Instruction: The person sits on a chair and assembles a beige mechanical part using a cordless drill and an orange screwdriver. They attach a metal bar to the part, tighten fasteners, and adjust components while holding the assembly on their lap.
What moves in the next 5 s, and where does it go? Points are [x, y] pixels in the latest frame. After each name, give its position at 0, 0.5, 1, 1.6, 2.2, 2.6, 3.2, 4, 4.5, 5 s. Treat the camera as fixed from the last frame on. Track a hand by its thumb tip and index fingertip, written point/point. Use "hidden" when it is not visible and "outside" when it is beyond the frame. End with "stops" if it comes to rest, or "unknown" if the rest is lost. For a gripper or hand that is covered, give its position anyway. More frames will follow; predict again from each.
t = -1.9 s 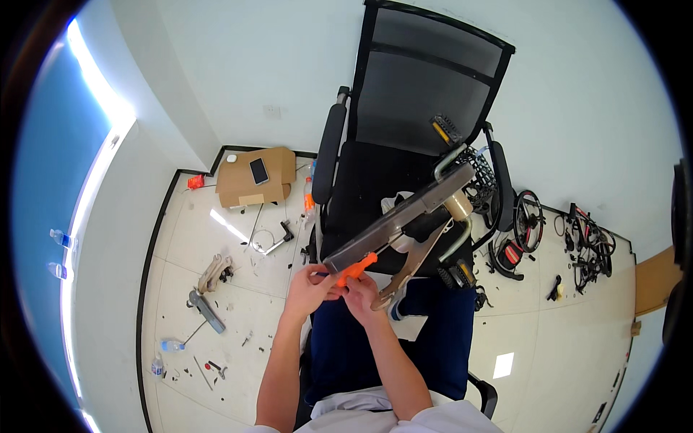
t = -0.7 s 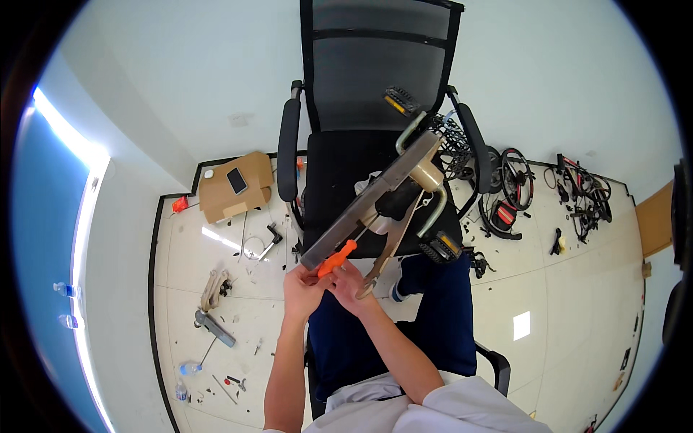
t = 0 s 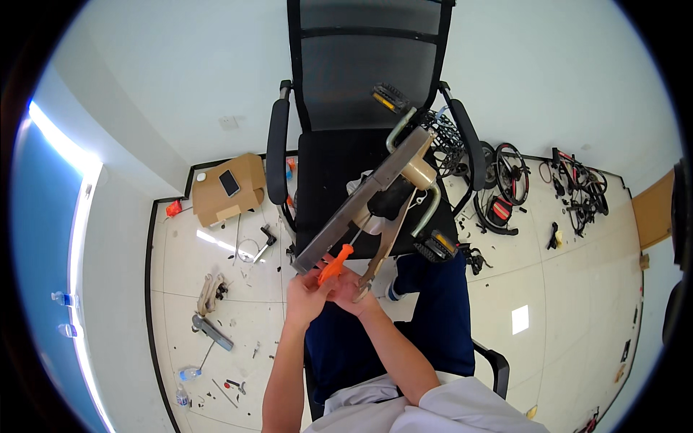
left hand: [332, 281]/[327, 274] [320, 274]/[317, 264] [331, 280]/[325, 280] [327, 277]/[333, 277] [318, 266]/[330, 271] [325, 266]/[336, 270] [316, 263]/[340, 274] [321, 267]/[330, 284] [312, 264]/[325, 284] [312, 267]/[331, 285]
right hand: [342, 269]/[322, 256] [331, 273]/[319, 264] [330, 273]/[318, 265] [336, 273]/[320, 264] [338, 271]/[327, 264] [340, 272]/[329, 263] [348, 268]/[327, 261] [330, 274]/[323, 266] [333, 278]/[322, 272] [330, 269]/[322, 260]

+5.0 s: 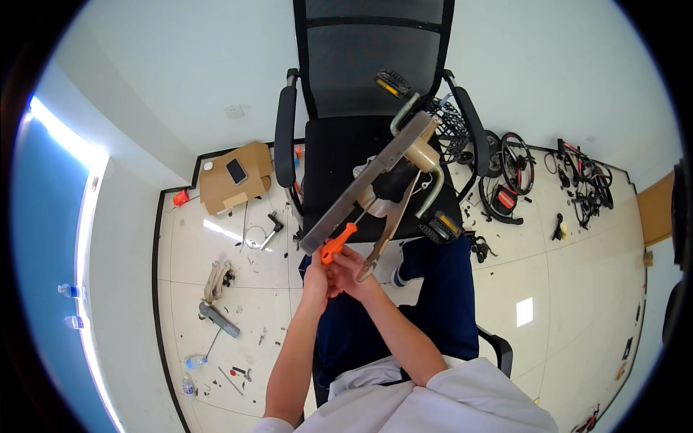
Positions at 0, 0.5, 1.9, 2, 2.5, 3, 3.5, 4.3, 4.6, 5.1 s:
orange-handled screwdriver: [349, 232] [348, 231] [348, 233] [349, 233] [349, 232] [349, 233] [350, 232] [365, 261] [426, 257] hidden
left hand: [318, 250]/[336, 267] [322, 251]/[334, 271] [331, 264]/[327, 252] [330, 263]/[327, 252] [317, 258]/[314, 261] [335, 264]/[325, 255] [329, 253]/[336, 260] [347, 284]/[339, 290] [348, 282]/[341, 285] [344, 282]/[341, 281]
right hand: [335, 252]/[327, 243] [339, 258]/[326, 247] [333, 253]/[327, 247] [336, 253]/[330, 242] [341, 255]/[330, 239] [343, 249]/[324, 249] [342, 250]/[327, 243] [361, 279]/[354, 279] [430, 274]/[430, 260] [438, 240]/[440, 229]

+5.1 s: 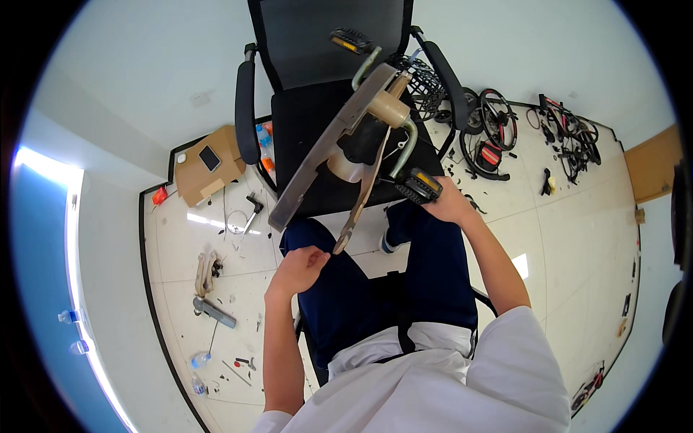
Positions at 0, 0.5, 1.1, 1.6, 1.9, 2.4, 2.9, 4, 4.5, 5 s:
orange-handled screwdriver: hidden hidden [404, 163] [401, 163] [403, 163] [400, 163] [396, 164] [396, 167] [393, 165] [390, 163]
beige bicycle frame part with chain guard and pedals: [351, 129] [351, 129] [351, 129] [351, 129] [351, 129] [351, 129] [351, 129] [351, 129] [355, 138] [336, 137]
right hand: [420, 201]/[421, 189] [421, 195]/[417, 182] [408, 160]/[407, 168] [416, 169]/[408, 160] [418, 169]/[408, 159] [416, 169]/[407, 157] [399, 169]/[405, 165] [400, 173]/[396, 166] [397, 170]/[399, 156] [391, 149]/[397, 142]

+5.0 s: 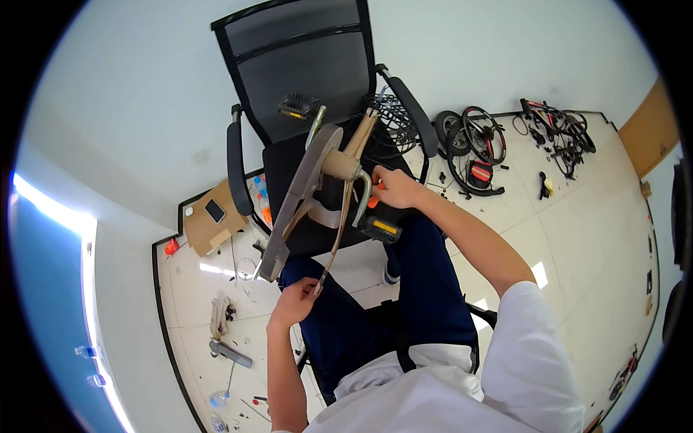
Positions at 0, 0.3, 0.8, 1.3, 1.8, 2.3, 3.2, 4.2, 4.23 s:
orange-handled screwdriver: [372, 201] [376, 204] [362, 213] [385, 208] [459, 239] [362, 321] [342, 245] stops
beige bicycle frame part with chain guard and pedals: [314, 187] [307, 205] [304, 214] [300, 208] [330, 184] [348, 177] [341, 178] stops
left hand: [317, 288]/[317, 284] [331, 281]/[327, 273] [344, 288]/[335, 270] [346, 285]/[337, 269] [361, 279]/[349, 255] [379, 286]/[365, 258] [319, 269]/[296, 271] stops
right hand: [372, 189]/[378, 181] [378, 203]/[388, 197] [382, 219]/[369, 211] [396, 211]/[393, 201] [477, 244]/[466, 245] [360, 308]/[350, 308] [339, 257]/[337, 258] stops

